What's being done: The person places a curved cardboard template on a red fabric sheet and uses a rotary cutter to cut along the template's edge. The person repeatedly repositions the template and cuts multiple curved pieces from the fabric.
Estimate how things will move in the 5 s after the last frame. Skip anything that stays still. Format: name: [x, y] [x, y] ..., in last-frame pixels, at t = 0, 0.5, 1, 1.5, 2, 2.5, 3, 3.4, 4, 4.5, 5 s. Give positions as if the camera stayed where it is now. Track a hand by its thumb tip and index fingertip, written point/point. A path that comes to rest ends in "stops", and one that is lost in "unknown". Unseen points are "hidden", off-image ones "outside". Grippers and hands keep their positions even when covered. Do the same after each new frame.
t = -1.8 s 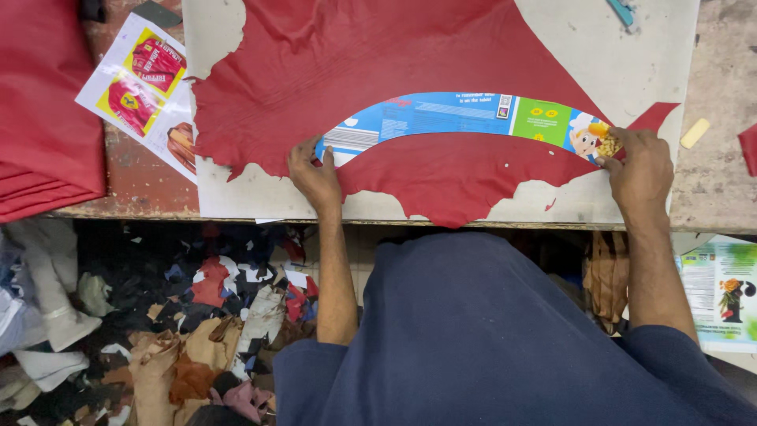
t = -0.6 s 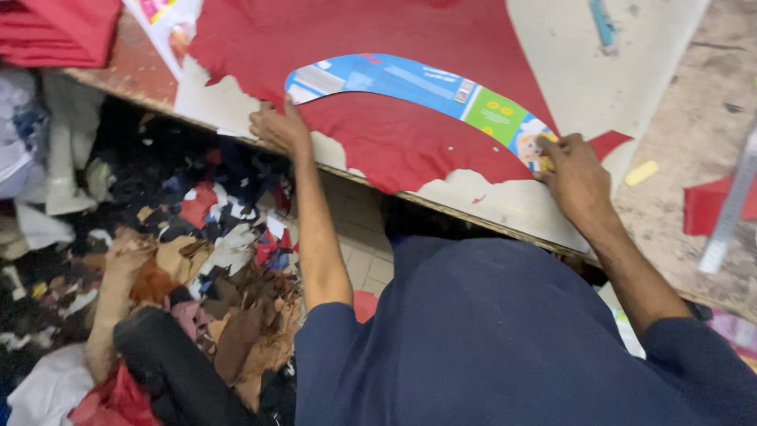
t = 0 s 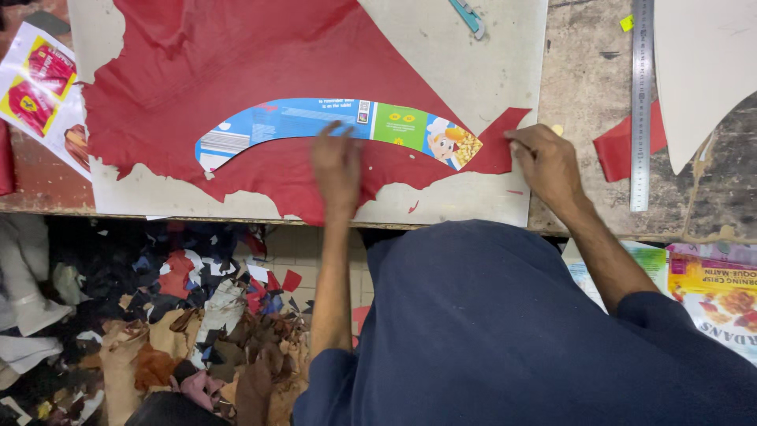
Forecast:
curved cardboard template: [339, 118] [339, 115] [340, 110] [363, 77] [378, 95] [380, 93] [372, 90] [225, 34] [300, 103] [312, 105] [316, 107]
left hand: [348, 144]/[338, 127] [434, 169]/[421, 133] [395, 152]/[396, 106] [391, 101]/[417, 70] [459, 159]/[475, 134] [458, 150]/[473, 113] [443, 135]/[430, 87] [350, 65]/[357, 80] [293, 97]/[287, 89] [311, 101]/[302, 95] [316, 102]/[303, 96]
right hand: [512, 147]/[509, 133] [461, 168]/[482, 144] [485, 113]/[487, 99] [467, 183]/[461, 174] [461, 179]/[462, 171] [463, 176]/[464, 163] [488, 135]/[506, 96] [568, 77]/[528, 27] [488, 159]/[478, 148] [476, 178]/[472, 163] [483, 176]/[474, 162]

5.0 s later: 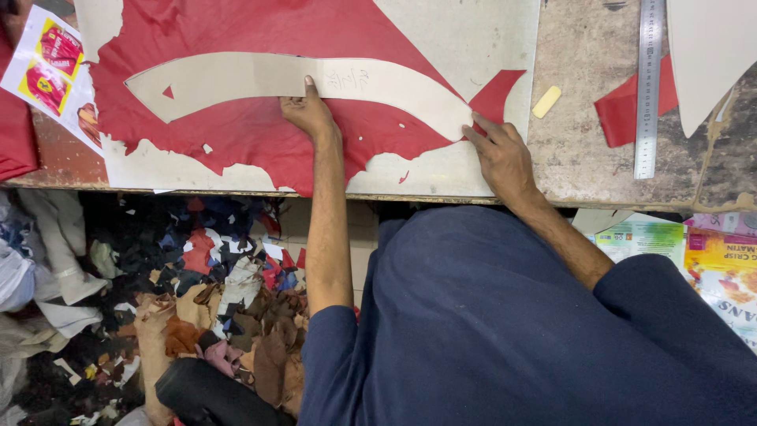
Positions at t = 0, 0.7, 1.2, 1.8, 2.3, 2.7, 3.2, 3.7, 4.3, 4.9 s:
curved cardboard template: [305, 77] [311, 76] [345, 63] [356, 74] [351, 78] [358, 73] [350, 72] [335, 72] outside outside
red fabric sheet: [278, 50] [278, 50] [278, 50] [278, 50] [278, 50] [278, 50] [278, 50] [278, 50] [287, 65] [255, 60]
left hand: [306, 72]/[293, 66] [304, 67]/[290, 61] [210, 101]/[168, 120] [194, 133]/[173, 129] [216, 145]/[204, 151] [216, 147]/[189, 146] [210, 146]/[185, 148] [201, 136]/[184, 146] [186, 118]/[194, 146] [178, 124]/[178, 130]
right hand: [476, 144]/[466, 129] [466, 135]/[466, 129] [466, 117]/[468, 119] [466, 121]/[447, 97] [452, 108]/[398, 92] [447, 106]/[375, 91] [443, 96]/[373, 89] [435, 119]/[402, 75] outside [344, 77]/[342, 21]

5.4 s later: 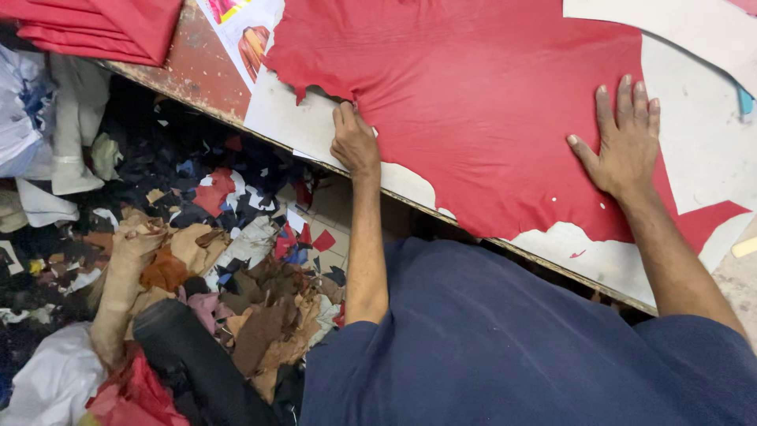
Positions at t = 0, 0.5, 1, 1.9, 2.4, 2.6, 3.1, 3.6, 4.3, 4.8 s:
curved cardboard template: [698, 26] [698, 26] [698, 26] [700, 45] [560, 158] [551, 151] [552, 151] [551, 152] [536, 153] [523, 154]
left hand: [356, 108]/[350, 109] [354, 106]/[346, 116] [395, 70]/[377, 17] [450, 162]/[445, 143] [382, 151]/[355, 129] [382, 155]/[354, 129] [385, 155]/[361, 128] [379, 159]/[361, 133] [394, 160]/[389, 139] [390, 163]/[386, 140]
right hand: [569, 137]/[604, 86] [378, 113]/[406, 65] [414, 165]/[415, 116] [713, 108]/[751, 55] [562, 194]/[558, 157] [555, 195]/[553, 157] [413, 157]/[401, 139] [411, 160]/[399, 145] [410, 170]/[399, 153] [654, 267]/[676, 255]

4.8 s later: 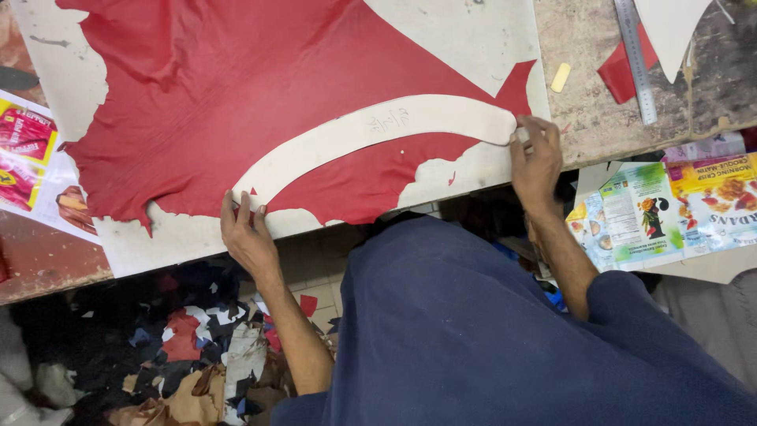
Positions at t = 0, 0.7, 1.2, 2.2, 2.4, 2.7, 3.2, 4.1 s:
curved cardboard template: [369, 125] [376, 115] [377, 119] [370, 118] [373, 119] [377, 118] [364, 98] [321, 164]
left hand: [262, 209]/[243, 194] [257, 206]/[239, 193] [256, 204]/[237, 188] [235, 194]/[212, 182] [265, 195]/[242, 181] [265, 197]/[240, 182] [235, 180]/[215, 169] [201, 199]/[188, 191]
right hand: [507, 139]/[511, 119] [506, 99]/[507, 91] [505, 107]/[508, 103] [505, 97]/[509, 91] [506, 97]/[507, 92] [504, 101]/[506, 92] [502, 87]/[504, 79] [456, 76]/[452, 63]

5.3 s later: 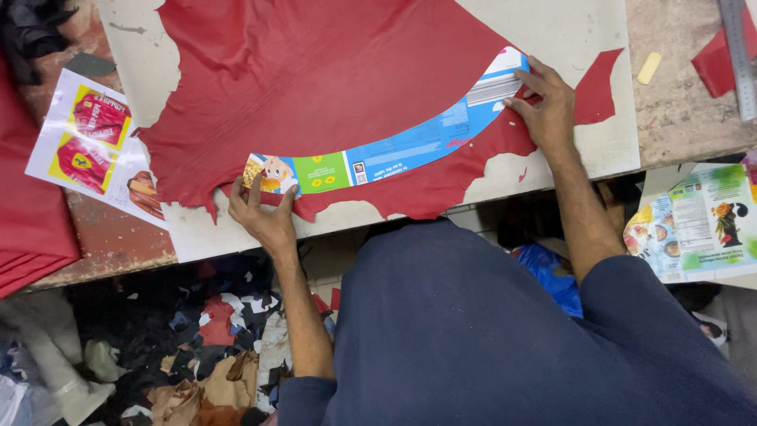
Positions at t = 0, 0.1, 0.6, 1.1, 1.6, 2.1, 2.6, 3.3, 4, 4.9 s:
curved cardboard template: [405, 154] [404, 151] [406, 149] [411, 144] [412, 140] [413, 141] [407, 145] [392, 153] [421, 81] [431, 108]
left hand: [298, 190]/[262, 176] [298, 190]/[262, 176] [299, 190]/[263, 176] [251, 190]/[218, 188] [236, 170]/[203, 183] [237, 167]/[210, 170] [227, 179]/[154, 195] [323, 188]/[305, 154] [305, 156]/[299, 146] [341, 130]/[335, 126]
right hand: [504, 104]/[517, 70] [506, 105]/[517, 73] [468, 130]/[491, 82] [474, 127]/[492, 81] [475, 124]/[495, 78] [475, 124]/[496, 79] [471, 132]/[461, 91] [511, 120]/[483, 80] [556, 43]/[555, 36] [557, 130]/[567, 107]

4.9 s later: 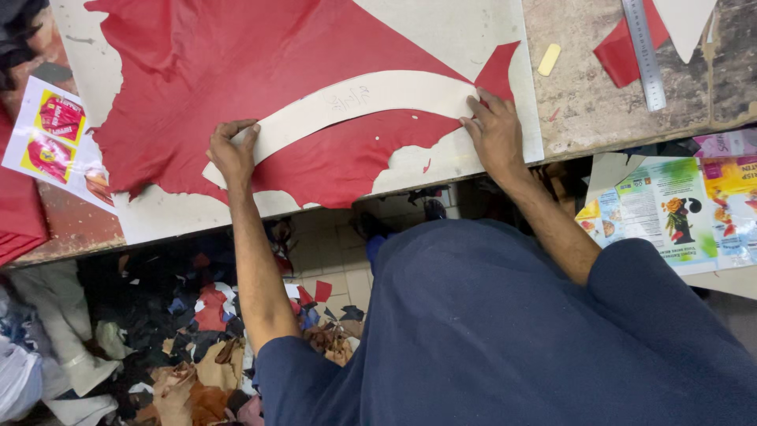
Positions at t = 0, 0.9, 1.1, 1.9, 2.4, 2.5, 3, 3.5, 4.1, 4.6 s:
curved cardboard template: [337, 103] [340, 99] [346, 96] [326, 100] [318, 105] [321, 103] [334, 100] stops
left hand: [258, 125]/[252, 122] [256, 121]/[252, 114] [237, 137]/[225, 120] [221, 156]/[211, 147] [225, 161]/[211, 152] [225, 162]/[214, 153] [230, 161]/[227, 147] [441, 112]/[456, 95] [438, 103]/[456, 90] [449, 115]/[467, 95]
right hand: [463, 122]/[470, 100] [464, 120]/[471, 103] [468, 115]/[475, 102] [474, 117]/[479, 97] [468, 113]/[474, 94] [470, 113]/[475, 95] [462, 118]/[469, 102] [465, 116]/[472, 96] [531, 40]/[531, 17] outside

